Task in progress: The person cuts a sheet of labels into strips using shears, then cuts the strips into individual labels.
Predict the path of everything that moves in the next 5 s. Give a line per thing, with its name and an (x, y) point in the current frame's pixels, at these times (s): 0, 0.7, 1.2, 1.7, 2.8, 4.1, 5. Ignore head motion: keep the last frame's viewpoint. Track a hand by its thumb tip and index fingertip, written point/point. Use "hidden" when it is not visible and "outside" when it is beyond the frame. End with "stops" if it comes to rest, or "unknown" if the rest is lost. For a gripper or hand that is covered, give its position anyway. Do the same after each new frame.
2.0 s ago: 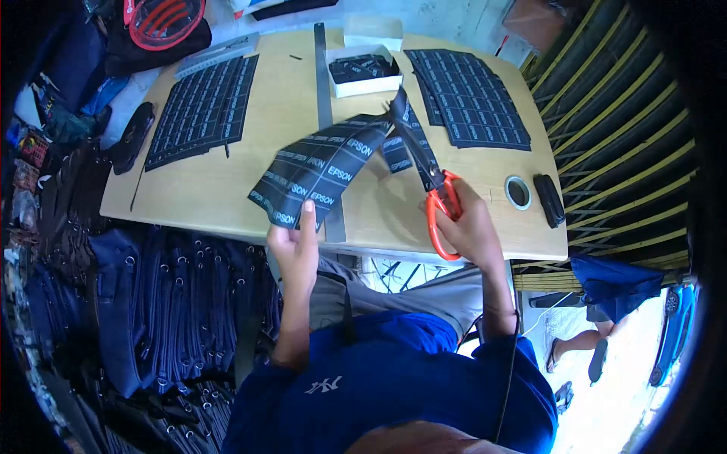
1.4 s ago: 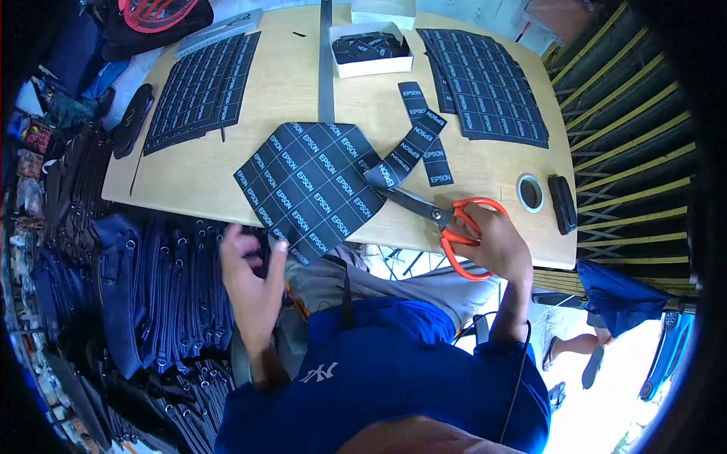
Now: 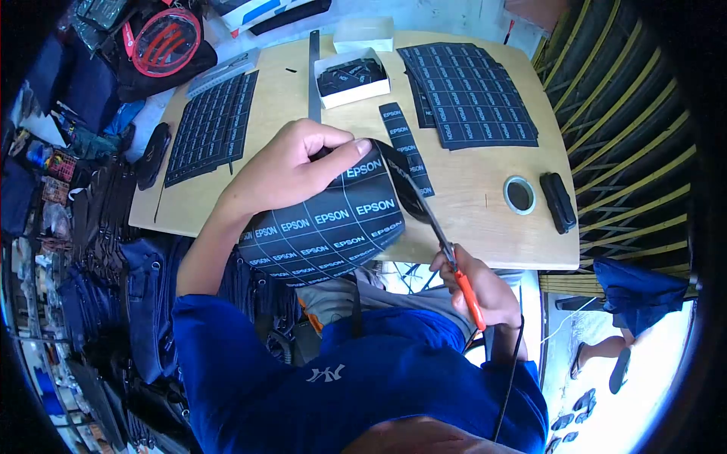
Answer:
orange-handled shears: (452, 261) (445, 258) (424, 249) (418, 239) (438, 146) (364, 248) (375, 323)
black EPSON label sheet: (327, 221) (332, 220) (344, 239) (343, 234) (307, 197) (282, 207) (289, 216)
black EPSON label strip: (407, 187) (403, 157) (422, 186) (420, 163) (396, 206) stops
left hand: (364, 147)/(340, 176) (368, 148)/(357, 173) (378, 173)/(365, 198) (375, 164)/(361, 190) (317, 123)/(318, 132) (286, 266)/(298, 267) (310, 255)/(318, 256)
right hand: (448, 298)/(438, 266) (445, 295)/(430, 278) (433, 289)/(404, 268) (418, 262)/(398, 260) (427, 150)/(417, 172) (360, 293)/(371, 268) (363, 359)/(369, 332)

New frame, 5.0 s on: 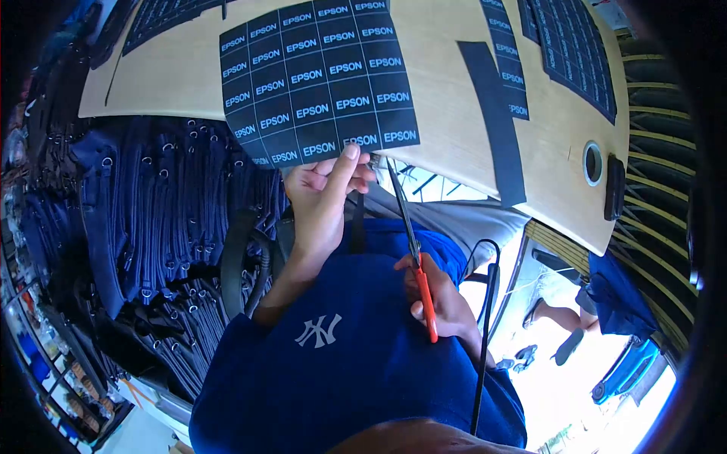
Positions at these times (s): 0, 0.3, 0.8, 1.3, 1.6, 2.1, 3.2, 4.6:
orange-handled shears: (417, 259) (412, 258) (410, 257) (411, 253) (425, 255) (428, 247) stops
black EPSON label sheet: (317, 82) (326, 89) (335, 101) (343, 110) (348, 109) (361, 110) (361, 110) (370, 111)
left hand: (349, 149)/(358, 152) (359, 153)/(364, 160) (370, 162)/(367, 162) (377, 178)/(380, 173) (388, 178)/(390, 169) (405, 185)/(405, 170) (408, 184)/(407, 171) (411, 189)/(411, 177)
right hand: (402, 311)/(401, 265) (397, 305)/(396, 266) (397, 306)/(392, 266) (405, 303)/(391, 277) (417, 295)/(397, 271) (427, 292)/(400, 263) (425, 271)/(403, 276) (430, 285)/(406, 280)

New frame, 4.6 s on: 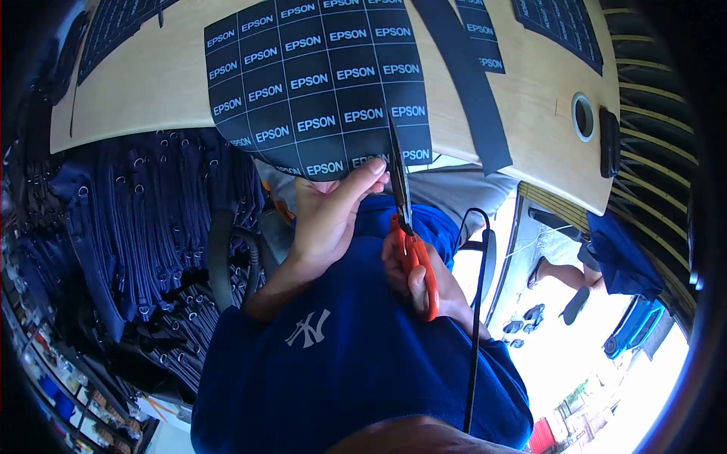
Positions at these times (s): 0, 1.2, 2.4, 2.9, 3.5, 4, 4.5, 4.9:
orange-handled shears: (407, 225) (409, 220) (413, 214) (416, 210) (413, 210) (414, 205) (420, 201) (429, 192)
black EPSON label sheet: (316, 89) (321, 92) (336, 101) (336, 104) (341, 104) (341, 102) (348, 105) (357, 116)
left hand: (374, 167)/(372, 153) (379, 171)/(377, 158) (391, 190)/(391, 174) (392, 196)/(392, 181) (390, 200)/(388, 181) (388, 198)/(388, 183) (394, 204)/(393, 186) (397, 220)/(397, 194)
right hand: (410, 271)/(388, 264) (400, 246)/(399, 266) (415, 230)/(400, 269) (428, 245)/(400, 255) (418, 223)/(391, 252) (428, 232)/(399, 255) (437, 240)/(391, 235) (427, 204)/(393, 236)

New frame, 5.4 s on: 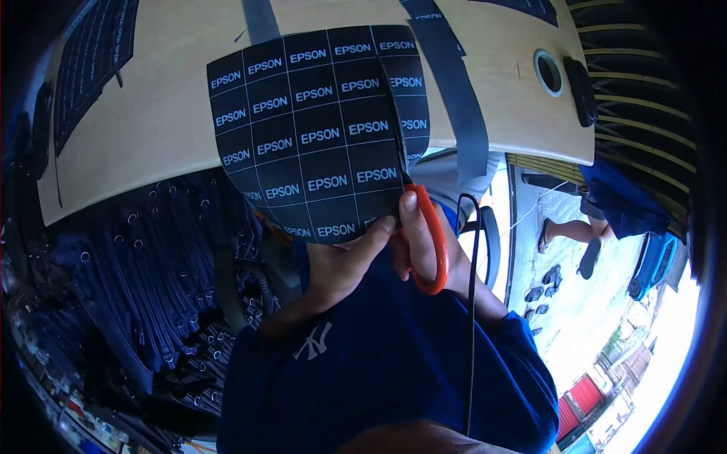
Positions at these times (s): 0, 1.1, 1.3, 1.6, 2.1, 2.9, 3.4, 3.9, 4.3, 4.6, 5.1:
orange-handled shears: (407, 184) (407, 171) (413, 167) (416, 168) (426, 174) (424, 183) (430, 166) (430, 153) (418, 85) (455, 8) (453, 39)
black EPSON label sheet: (320, 134) (323, 119) (328, 114) (323, 119) (335, 148) (321, 136) (324, 146) (319, 132) (283, 58) (223, 29) (183, 51)
black EPSON label strip: (459, 100) (459, 100) (459, 100) (459, 100) (459, 100) (436, 75) (440, 61) (436, 64) (430, 33) outside (461, 33)
black EPSON label strip: hidden hidden hidden hidden hidden (609, 27) hidden hidden outside (477, 13) (477, 13)
left hand: (383, 223)/(377, 194) (357, 42)/(344, 10) (353, 44)/(336, 35) (354, 25)/(347, 26) (376, 34)/(359, 46) (385, 17)/(360, 33) (397, 44)/(367, 52) (397, 8)/(363, 22) outside outside outside
right hand: (409, 190)/(388, 237) (406, 190)/(403, 222) (409, 187)/(407, 215) (421, 210)/(409, 208) (435, 223)/(382, 177) (413, 221)/(385, 189) (448, 244)/(411, 206) (431, 200)/(409, 190) (405, 104)/(406, 137) (460, 16)/(417, 73) (424, 79)/(451, 89)

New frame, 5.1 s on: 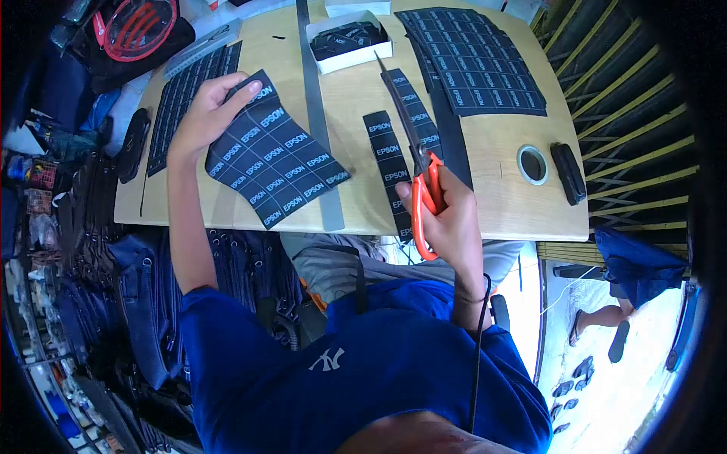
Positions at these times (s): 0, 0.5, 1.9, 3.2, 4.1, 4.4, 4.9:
orange-handled shears: (421, 162) (365, 195) (436, 299) (403, 308) stops
black EPSON label sheet: (273, 157) (294, 219) (339, 210) (345, 224) stops
left hand: (260, 85)/(262, 98) (306, 149)/(300, 150) (361, 258)/(360, 252) (374, 267)/(372, 265) (380, 266)/(378, 260) stops
right hand: (399, 192)/(423, 196) (339, 238)/(349, 211) (411, 325)/(427, 299) (394, 330)/(394, 323) (398, 320)/(395, 324) (392, 321)/(399, 324) (393, 323)/(402, 326)

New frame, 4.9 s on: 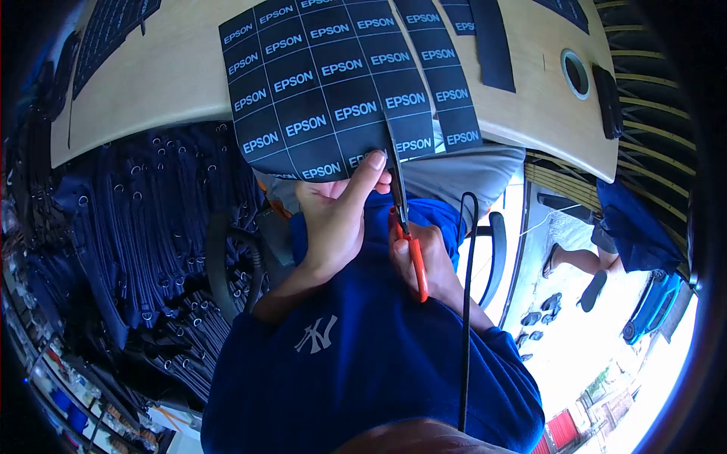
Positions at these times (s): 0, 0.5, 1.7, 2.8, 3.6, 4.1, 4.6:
orange-handled shears: (403, 221) (401, 213) (402, 207) (413, 198) (416, 184) (413, 170) (414, 160)
black EPSON label sheet: (323, 87) (324, 92) (336, 99) (350, 101) (351, 111) (347, 99) (368, 77)
left hand: (374, 158)/(376, 151) (378, 168)/(376, 160) (382, 182)/(382, 174) (395, 197)/(389, 182) (397, 213)/(390, 188) (383, 223)/(376, 190) (427, 269)/(408, 240)
right hand: (385, 244)/(396, 246) (408, 250)/(394, 247) (411, 237)/(389, 240) (398, 212)/(383, 220) (409, 205)/(390, 210) (386, 196)/(401, 201) (385, 190)/(401, 197)

